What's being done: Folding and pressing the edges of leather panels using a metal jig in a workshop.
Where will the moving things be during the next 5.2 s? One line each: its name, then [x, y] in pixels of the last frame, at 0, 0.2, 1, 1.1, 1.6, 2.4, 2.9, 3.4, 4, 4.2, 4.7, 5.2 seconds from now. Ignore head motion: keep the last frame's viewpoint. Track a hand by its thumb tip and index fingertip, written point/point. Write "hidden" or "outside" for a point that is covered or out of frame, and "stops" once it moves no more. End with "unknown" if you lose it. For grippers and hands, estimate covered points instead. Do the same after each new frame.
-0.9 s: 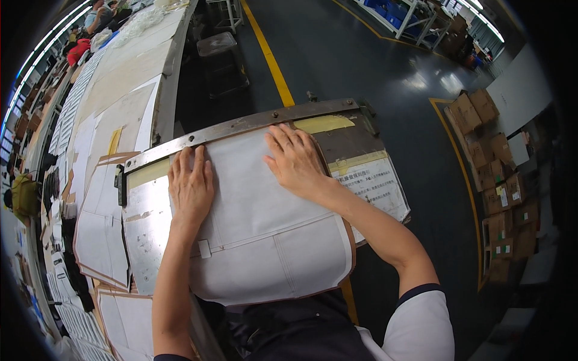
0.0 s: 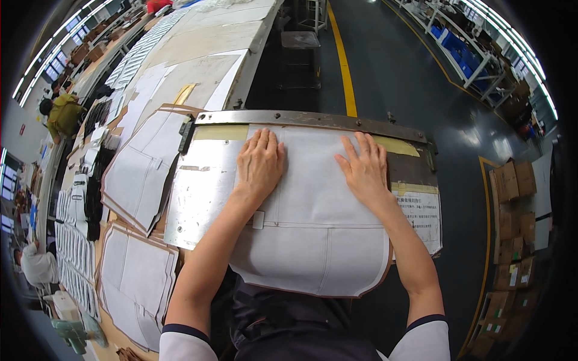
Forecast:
left hand: [280, 143]/[270, 134] [280, 140]/[270, 130] [278, 152]/[270, 130] [278, 152]/[270, 130] [282, 153]/[269, 129] [281, 154]/[272, 132] [284, 156]/[281, 135] [286, 155]/[284, 135] [286, 162]/[285, 138] [286, 160]/[284, 136] [286, 161]/[282, 138] [283, 165]/[281, 144]
right hand: [337, 158]/[346, 137] [339, 157]/[346, 137] [341, 159]/[348, 138] [342, 158]/[348, 138] [341, 158]/[348, 138] [336, 162]/[343, 138] [332, 167]/[338, 141] [333, 166]/[340, 141] [336, 170]/[343, 145] [335, 168]/[342, 143] [336, 165]/[341, 142] [335, 172]/[342, 148]

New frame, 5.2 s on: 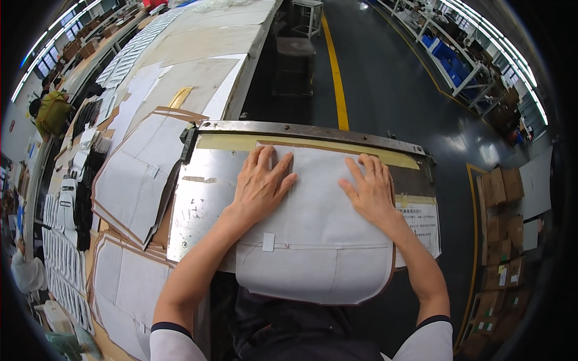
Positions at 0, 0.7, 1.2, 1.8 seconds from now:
white leather panel with brown edges: [317, 226] [311, 256] [300, 248] [301, 249]
left hand: [292, 178]/[290, 156] [272, 239]/[266, 211] [269, 238]/[262, 205] [263, 235]/[259, 206]
right hand: [342, 184]/[349, 161] [287, 214]/[284, 193] [282, 210]/[271, 195] [278, 216]/[268, 195]

